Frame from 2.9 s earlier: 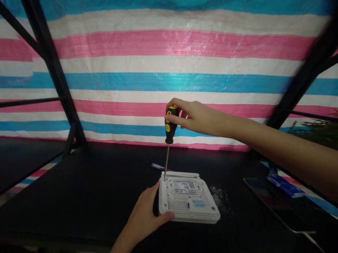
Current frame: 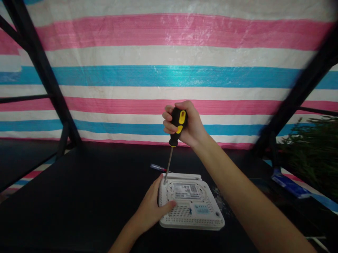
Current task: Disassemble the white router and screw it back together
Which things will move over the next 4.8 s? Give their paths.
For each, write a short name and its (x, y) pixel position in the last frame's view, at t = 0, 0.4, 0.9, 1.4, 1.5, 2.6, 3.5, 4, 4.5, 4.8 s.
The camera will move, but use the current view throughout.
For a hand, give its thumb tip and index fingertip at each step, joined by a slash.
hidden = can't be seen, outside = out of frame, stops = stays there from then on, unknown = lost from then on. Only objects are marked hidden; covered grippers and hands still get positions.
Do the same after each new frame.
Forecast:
black and yellow screwdriver: (175, 135) (175, 136) (172, 136) (174, 137) (173, 136) (172, 139) (170, 140) (172, 140) (171, 135) (173, 136)
right hand: (172, 102)/(172, 114) (182, 102)/(172, 113) (173, 98)/(167, 112) (194, 83)/(169, 109) (193, 84)/(169, 110) (165, 97)/(171, 114) (169, 99)/(165, 111) (178, 95)/(166, 116) (163, 116)/(171, 121) (180, 117)/(178, 113)

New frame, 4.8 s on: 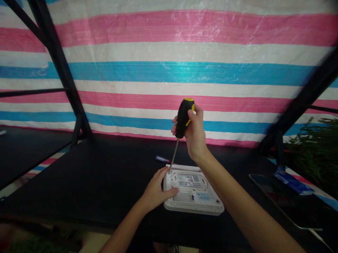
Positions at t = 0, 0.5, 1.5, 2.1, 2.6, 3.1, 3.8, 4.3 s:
black and yellow screwdriver: (181, 126) (180, 120) (185, 127) (180, 125) (182, 126) (177, 126) stops
left hand: (177, 190)/(172, 168) (176, 190)/(171, 168) (174, 188)/(169, 168) (175, 189)/(169, 168) (172, 168)/(176, 161) (171, 169)/(175, 164) (174, 166)/(176, 157) (175, 160)/(173, 162)
right hand: (189, 108)/(186, 106) (171, 112)/(175, 115) (174, 123)/(179, 125) (172, 121)/(172, 121) (174, 124)/(174, 125) (173, 114)/(185, 102) (182, 90)/(181, 102) (185, 92)/(173, 102)

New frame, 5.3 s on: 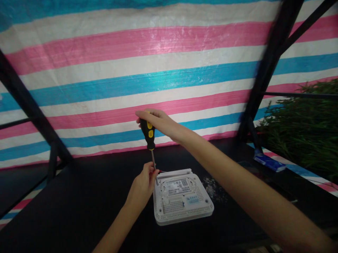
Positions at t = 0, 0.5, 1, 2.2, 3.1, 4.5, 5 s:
black and yellow screwdriver: (150, 141) (149, 140) (146, 142) (147, 147) hidden (152, 139) (151, 139)
left hand: (156, 170)/(156, 165) (157, 170)/(156, 166) (155, 175)/(153, 165) (152, 178)/(156, 175) (154, 178)/(156, 174) (156, 183)/(163, 179) (157, 183)/(164, 179)
right hand: (136, 109)/(140, 122) (134, 131)/(143, 124) (131, 110)/(139, 107) (151, 135)/(138, 135) unknown

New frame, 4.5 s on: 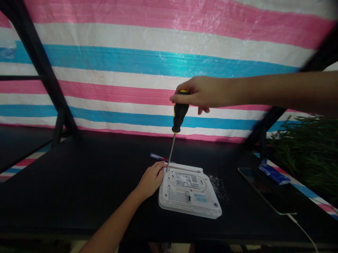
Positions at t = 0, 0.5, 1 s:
right hand: (169, 100)/(177, 105) (170, 110)/(175, 106) (171, 109)/(179, 102)

